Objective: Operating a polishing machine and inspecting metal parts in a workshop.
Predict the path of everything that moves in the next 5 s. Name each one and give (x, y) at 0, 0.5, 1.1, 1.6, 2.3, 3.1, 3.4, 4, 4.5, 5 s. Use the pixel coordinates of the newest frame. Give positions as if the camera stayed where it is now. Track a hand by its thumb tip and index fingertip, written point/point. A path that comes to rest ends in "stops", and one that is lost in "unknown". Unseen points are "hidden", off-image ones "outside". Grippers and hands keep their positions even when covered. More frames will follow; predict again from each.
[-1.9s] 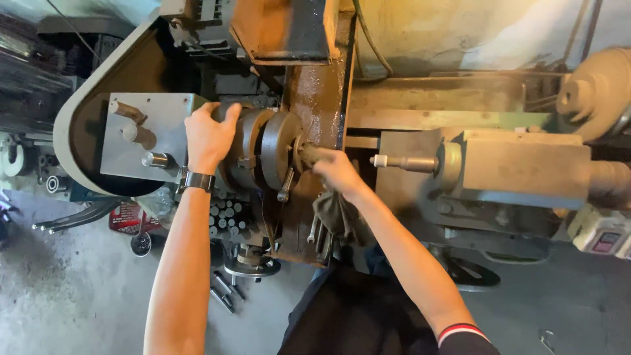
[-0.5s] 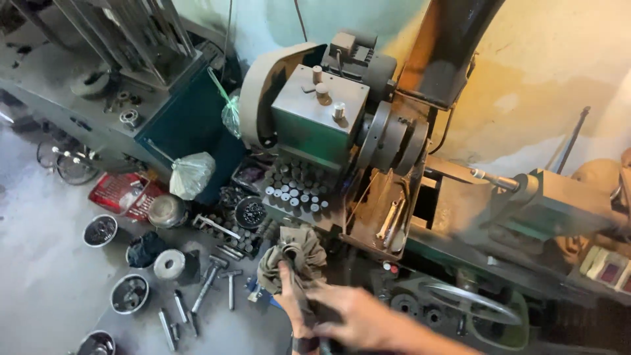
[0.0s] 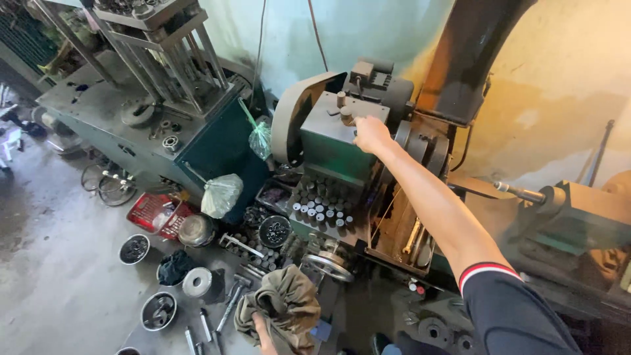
brown cloth rag: (281, 309) (282, 242) (316, 276) (316, 276) (316, 276) hidden hidden hidden hidden hidden
small metal bearing ring: (330, 187) (360, 193) (382, 332) outside outside (273, 314) (282, 290) (291, 289) (296, 290) hidden
left hand: (256, 310)/(272, 291) (265, 240)/(266, 226) (329, 268)/(301, 250) outside outside outside/(232, 350) stops
right hand: (357, 137)/(357, 122) (365, 200)/(365, 179) (388, 335)/(380, 325) outside outside (267, 314)/(269, 311) (276, 296)/(277, 294) (285, 291)/(286, 289) (288, 292)/(292, 291) (278, 297)/(282, 295)

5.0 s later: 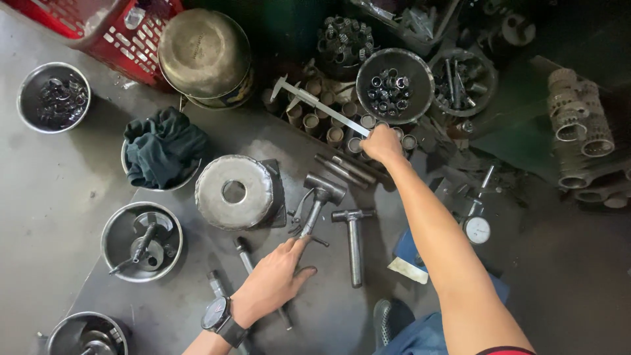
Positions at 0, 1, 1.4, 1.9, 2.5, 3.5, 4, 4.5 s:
left hand: (312, 273)/(306, 237) (320, 266)/(314, 230) (314, 268)/(311, 233) (313, 269)/(309, 234) (321, 269)/(316, 235) (225, 284)/(213, 287) (286, 264)/(275, 263) (302, 286)/(292, 281)
right hand: (362, 144)/(369, 141) (364, 158)/(367, 153) (382, 143)/(383, 133) (366, 178)/(368, 184) (369, 167)/(376, 178) (317, 191)/(327, 185) (248, 126)/(257, 129) (277, 31)/(278, 33)

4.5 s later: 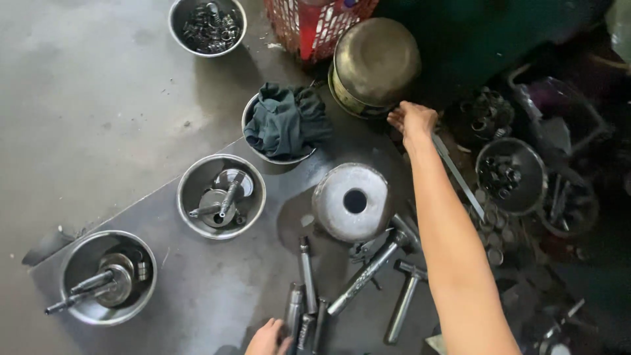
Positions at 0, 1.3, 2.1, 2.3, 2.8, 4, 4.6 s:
small metal bearing ring: hidden hidden hidden (278, 281) (251, 268) (167, 221) (173, 217)
shallow steel pan: (377, 59) (284, 248) (257, 258) stops
metal pliers: (367, 250) (367, 250) (367, 250) hidden hidden (191, 221) (174, 229)
left hand: (289, 335)/(282, 324) (235, 299)/(238, 289) (299, 271)/(300, 262) (292, 277)/(293, 267) (255, 264)/(258, 255) (172, 227)/(162, 214) (166, 224)/(176, 217)
right hand: (403, 101)/(402, 103) (307, 287)/(297, 282) (351, 238)/(356, 222) (373, 226)/(383, 201) (416, 199)/(420, 193) (206, 223)/(210, 216) (192, 231)/(194, 225)

